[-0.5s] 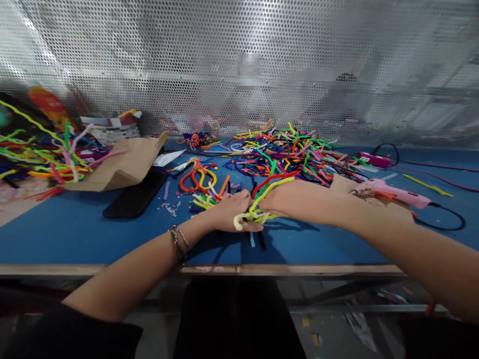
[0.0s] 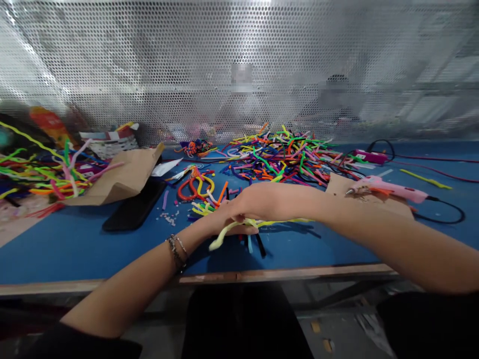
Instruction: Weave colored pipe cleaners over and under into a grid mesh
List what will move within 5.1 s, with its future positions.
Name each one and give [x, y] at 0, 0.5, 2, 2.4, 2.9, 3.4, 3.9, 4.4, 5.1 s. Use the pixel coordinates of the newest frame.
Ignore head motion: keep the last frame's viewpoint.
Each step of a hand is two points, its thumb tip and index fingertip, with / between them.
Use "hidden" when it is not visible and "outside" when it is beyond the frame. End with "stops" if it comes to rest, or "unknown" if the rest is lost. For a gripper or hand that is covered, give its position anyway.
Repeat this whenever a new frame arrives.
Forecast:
woven multicolored pipe cleaner mesh: [241, 217] [239, 218] [235, 202] [212, 196] [216, 202] [213, 202] [218, 205] [221, 202] [223, 205]
right hand: [242, 215]/[240, 229] [234, 212]/[233, 226] [280, 166]/[276, 171] [255, 160]/[253, 156] [260, 173]/[258, 170] [238, 197]/[233, 195] [236, 205]/[231, 203] [239, 206]/[235, 207] [243, 210]/[240, 211]

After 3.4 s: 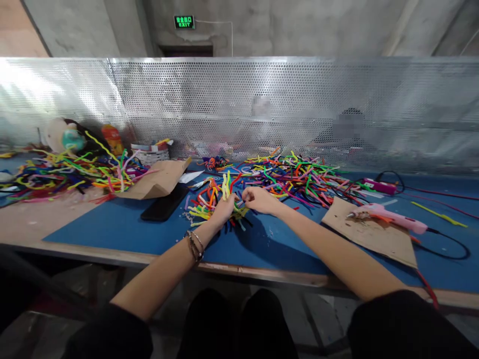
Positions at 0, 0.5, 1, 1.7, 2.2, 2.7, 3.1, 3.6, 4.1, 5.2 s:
woven multicolored pipe cleaner mesh: [225, 207] [228, 211] [231, 209] [233, 212] [236, 214] [232, 217] stops
right hand: [246, 206]/[241, 203] [243, 213]/[239, 211] [246, 215]/[242, 215] [249, 218]/[246, 218] [246, 219]/[243, 219] [247, 217]/[243, 221] [240, 228]/[232, 233] [249, 217]/[243, 222] [248, 222]/[243, 227] [246, 217]/[236, 224]

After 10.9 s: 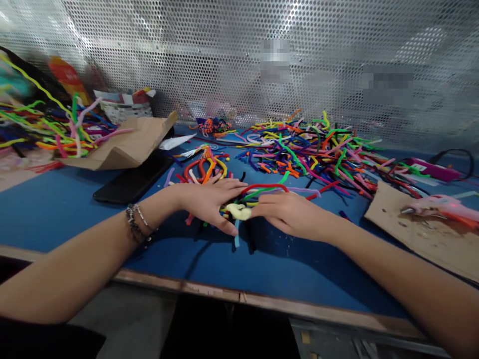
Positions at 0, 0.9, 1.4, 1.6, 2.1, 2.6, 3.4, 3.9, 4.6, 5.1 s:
woven multicolored pipe cleaner mesh: [230, 205] [232, 207] [232, 206] [234, 206] [232, 206] [238, 193] [236, 197] [243, 186] [241, 180] [243, 193]
left hand: [235, 235]/[247, 191] [226, 240]/[248, 189] [228, 216]/[246, 188] [230, 219]/[247, 188] [228, 227]/[255, 190] [247, 201]/[242, 203] [245, 210]/[240, 212] [256, 203]/[251, 204] [253, 195]/[248, 202] [256, 207]/[250, 204]
right hand: [262, 212]/[243, 221] [262, 217]/[251, 223] [266, 218]/[254, 227] [266, 220]/[256, 226] [258, 216]/[256, 220] [266, 190]/[267, 201] [262, 200]/[262, 205] [276, 201]/[278, 214] [275, 197]/[279, 209] [264, 202]/[267, 200]

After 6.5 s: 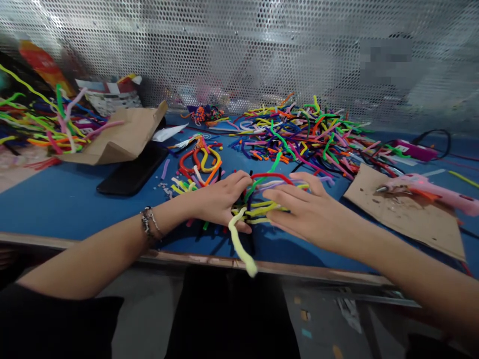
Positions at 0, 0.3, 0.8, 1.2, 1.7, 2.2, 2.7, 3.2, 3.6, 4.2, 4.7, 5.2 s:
left hand: [248, 236]/[255, 193] [248, 236]/[255, 196] [247, 233]/[256, 206] [250, 237]/[266, 190] [251, 235]/[266, 192] [253, 237]/[262, 195] [256, 227]/[257, 198] [251, 232]/[263, 197] [252, 240]/[261, 200] [242, 205]/[240, 205] [238, 218]/[234, 211] [253, 232]/[249, 194]
right hand: [274, 216]/[273, 220] [261, 202]/[265, 208] [260, 187]/[266, 199] [282, 227]/[270, 225] [270, 229]/[256, 224] [265, 213]/[260, 221] [263, 212]/[256, 217] [266, 224]/[254, 225] [268, 225]/[254, 224] [270, 219]/[249, 221] [268, 223]/[253, 224] [270, 224]/[252, 225]

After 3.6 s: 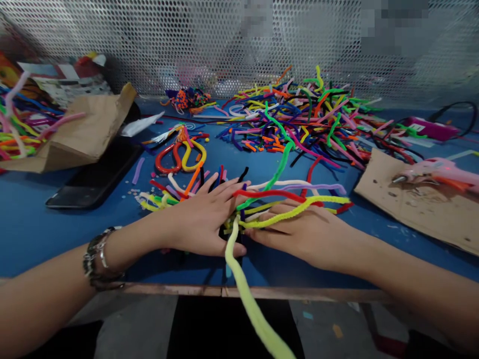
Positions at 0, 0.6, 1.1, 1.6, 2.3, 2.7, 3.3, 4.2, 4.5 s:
left hand: [245, 257]/[255, 202] [229, 216]/[228, 215] [225, 232]/[222, 221] [246, 246]/[241, 196] [250, 237]/[248, 197] [248, 246]/[248, 201] [248, 246]/[249, 196] [245, 242]/[244, 197] [240, 225]/[243, 187]
right hand: [264, 237]/[247, 235] [267, 230]/[241, 233] [264, 236]/[246, 236] [266, 237]/[244, 237] [267, 248]/[249, 245] [261, 225]/[250, 226] [261, 224]/[250, 229] [249, 221]/[247, 225] [251, 217]/[245, 223]

